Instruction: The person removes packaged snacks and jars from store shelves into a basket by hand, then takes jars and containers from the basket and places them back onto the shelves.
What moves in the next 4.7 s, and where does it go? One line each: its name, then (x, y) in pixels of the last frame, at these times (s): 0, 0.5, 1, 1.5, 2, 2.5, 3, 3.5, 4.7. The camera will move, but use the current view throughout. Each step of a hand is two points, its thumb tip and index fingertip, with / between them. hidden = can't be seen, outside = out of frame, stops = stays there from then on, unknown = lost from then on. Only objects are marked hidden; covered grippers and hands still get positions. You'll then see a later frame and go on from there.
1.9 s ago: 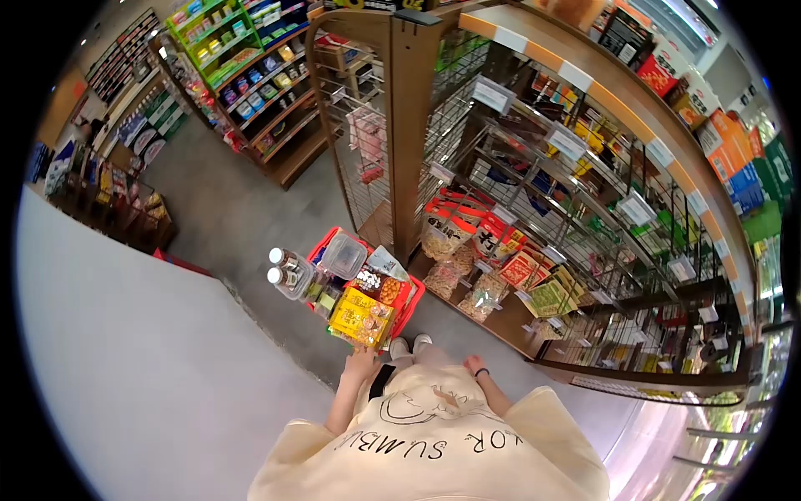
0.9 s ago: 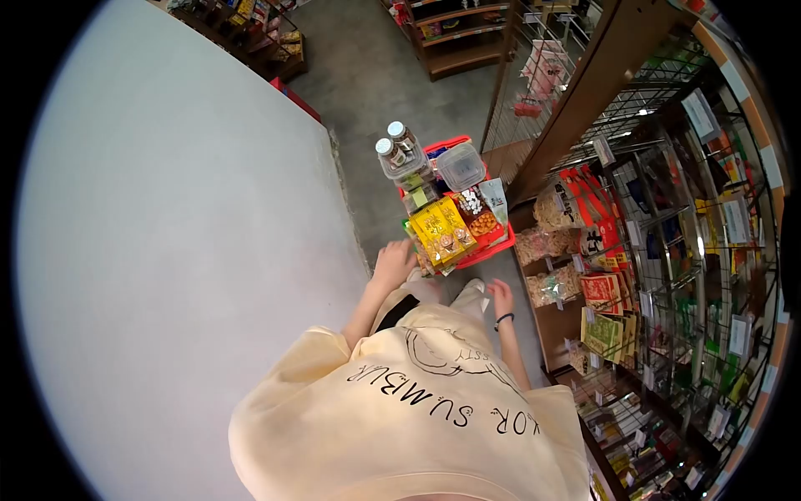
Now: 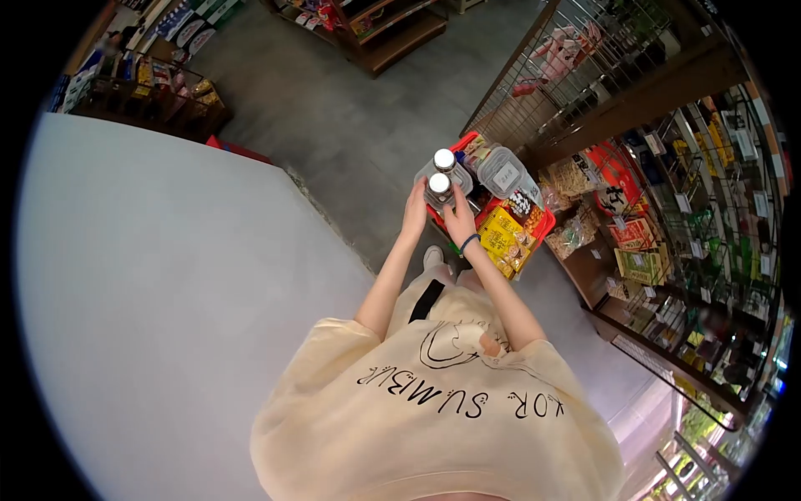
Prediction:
small clear jar with white lid: (442, 188) (440, 197) (494, 244) (629, 351) (643, 434) (683, 436) hidden hidden hidden
left hand: (421, 185)/(423, 175) (429, 207)/(427, 184) (484, 259)/(476, 225) (604, 357)/(621, 327) (626, 441)/(655, 415) (667, 445)/(699, 421) unknown
right hand: (446, 204)/(455, 181) (446, 212)/(454, 187) (498, 264)/(514, 233) (615, 373)/(636, 358) (631, 437)/(639, 436) (671, 437)/(685, 434) unknown

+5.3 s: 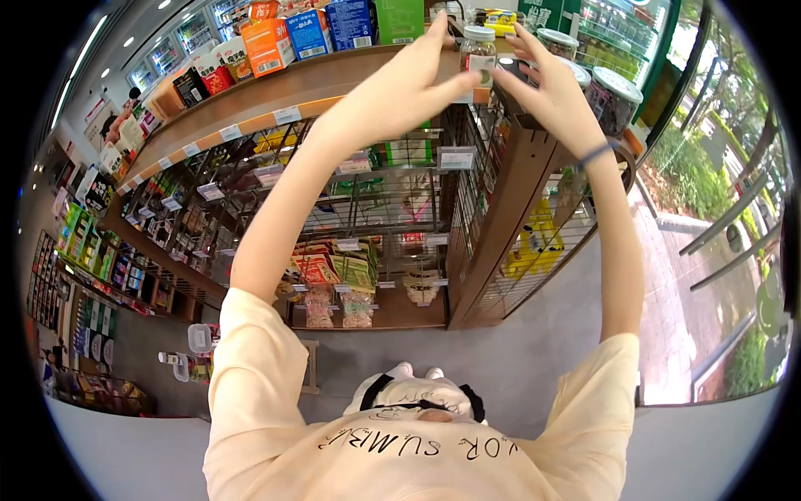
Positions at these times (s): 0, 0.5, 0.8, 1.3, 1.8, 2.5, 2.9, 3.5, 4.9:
small clear jar with white lid: (170, 358) (170, 358) (170, 358) (170, 358) (170, 358) (170, 358) (170, 358) (171, 357) (319, 459)
left hand: (474, 87)/(437, 20) (337, 370)/(321, 344) (317, 439)/(306, 422) (261, 460)/(249, 448) (233, 439)/(223, 429) (173, 385)/(168, 382) (160, 369)/(167, 367) (164, 360)/(174, 356) (297, 470)/(300, 445)
right hand: (495, 75)/(517, 28) (399, 324)/(391, 334) (306, 411)/(303, 408) (243, 427)/(235, 412) (262, 408)/(261, 394) (221, 382)/(219, 370) (171, 361)/(172, 350) (160, 348)/(169, 349) (321, 484)/(331, 465)

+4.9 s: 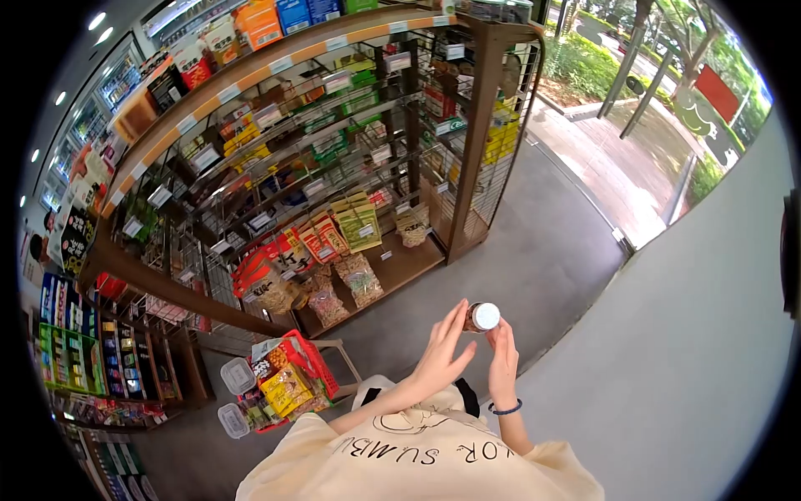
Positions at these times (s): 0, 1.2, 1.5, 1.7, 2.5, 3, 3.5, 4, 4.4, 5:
small clear jar with white lid: (481, 318) outside outside outside (414, 2) stops
left hand: (473, 345)/(462, 304) (418, 22)/outside outside outside (414, 6)/(407, 5) (417, 9)/(411, 8) (425, 10)/(412, 5) (433, 20)/(415, 6) (482, 207)/(473, 204) (474, 252)/(456, 249)
right hand: (506, 329)/(493, 316) (428, 9)/outside outside outside outside outside outside (490, 20)/(472, 9) (482, 179)/(466, 171) (458, 272)/(457, 271)

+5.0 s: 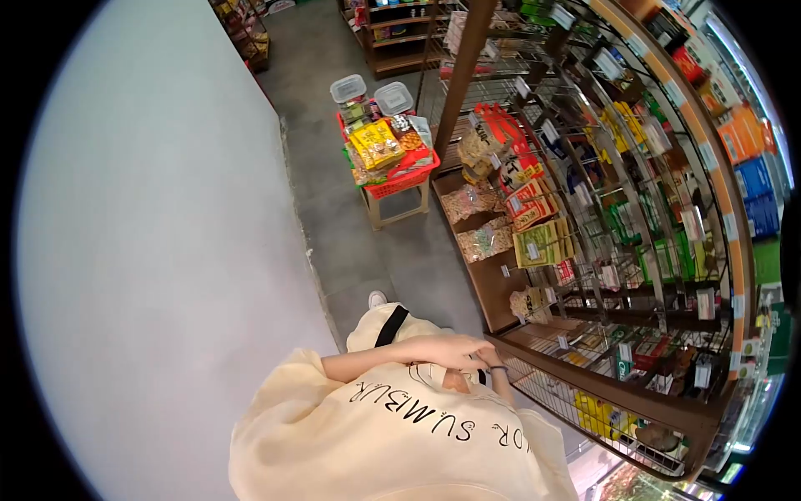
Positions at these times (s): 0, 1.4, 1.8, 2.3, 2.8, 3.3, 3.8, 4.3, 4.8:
clear lidded plastic tub with white label: (349, 90) (349, 90) (349, 90) (349, 90) (349, 89) (349, 93) (353, 99) (392, 157) (438, 270)
left hand: (484, 366)/(493, 347) (367, 173)/(369, 164) (372, 130)/(371, 124) (337, 115)/(335, 110) (334, 88)/(332, 96) (340, 86)/(342, 91) (343, 96)/(340, 90) (375, 157)/(382, 132) (418, 265)/(443, 236)
right hand: (471, 343)/(472, 343) (403, 199)/(402, 202) (390, 148)/(391, 149) (378, 98)/(376, 95) (362, 81)/(367, 78) (356, 86)/(367, 88) (354, 98)/(371, 97) (391, 162)/(410, 167) (425, 285)/(446, 299)

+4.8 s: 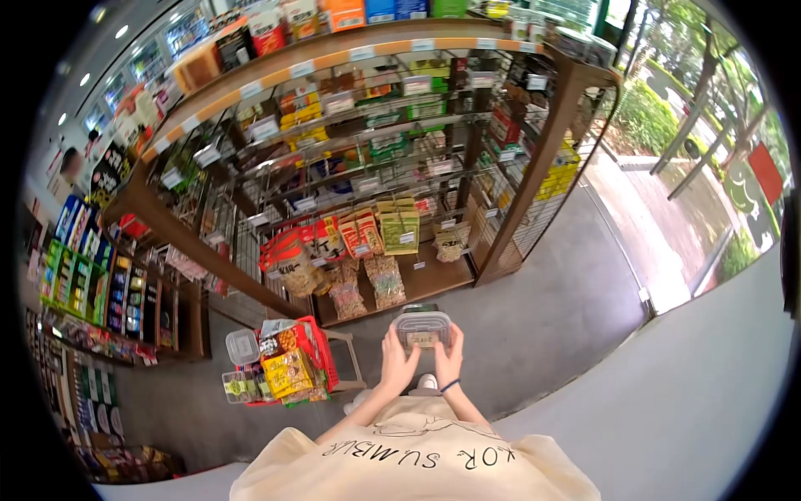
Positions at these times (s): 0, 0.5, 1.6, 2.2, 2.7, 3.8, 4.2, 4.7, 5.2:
clear lidded plastic tub with white label: (423, 329) (496, 273) outside (465, 15) (467, 14) (481, 15) stops
left hand: (418, 347)/(392, 323) (483, 296)/(463, 256) outside (453, 14)/(446, 11) (458, 15)/outside (479, 19)/outside (506, 158)/(503, 138) (521, 239)/(517, 235) (527, 268)/(525, 265)
right hand: (436, 341)/(450, 324) (513, 299)/(534, 273) outside (477, 13)/(481, 10) outside (503, 1)/outside (564, 117)/(554, 112) (496, 201)/(493, 202) (500, 268)/(501, 267)

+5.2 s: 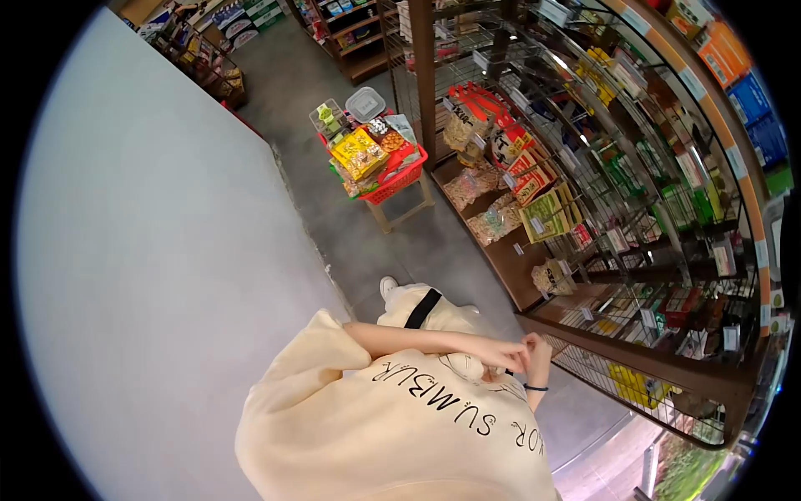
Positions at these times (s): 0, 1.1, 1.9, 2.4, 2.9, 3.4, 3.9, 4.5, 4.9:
clear lidded plastic tub with white label: (365, 104) (365, 104) (365, 104) (365, 104) (364, 104) (364, 98) (367, 121) (324, 142) (327, 162)
left hand: (520, 371)/(526, 368) (273, 252)/(275, 243) (332, 176)/(331, 170) (360, 138)/(359, 142) (353, 115)/(349, 123) (356, 105)/(351, 107) (358, 131)/(354, 128) (313, 156)/(317, 141) (316, 179)/(321, 158)
right hand: (524, 339)/(525, 340) (245, 237)/(263, 239) (366, 156)/(375, 155) (379, 124)/(388, 109) (368, 100)/(377, 91) (372, 95)/(378, 89) (375, 119)/(387, 114) (329, 148)/(348, 135) (327, 168)/(350, 158)

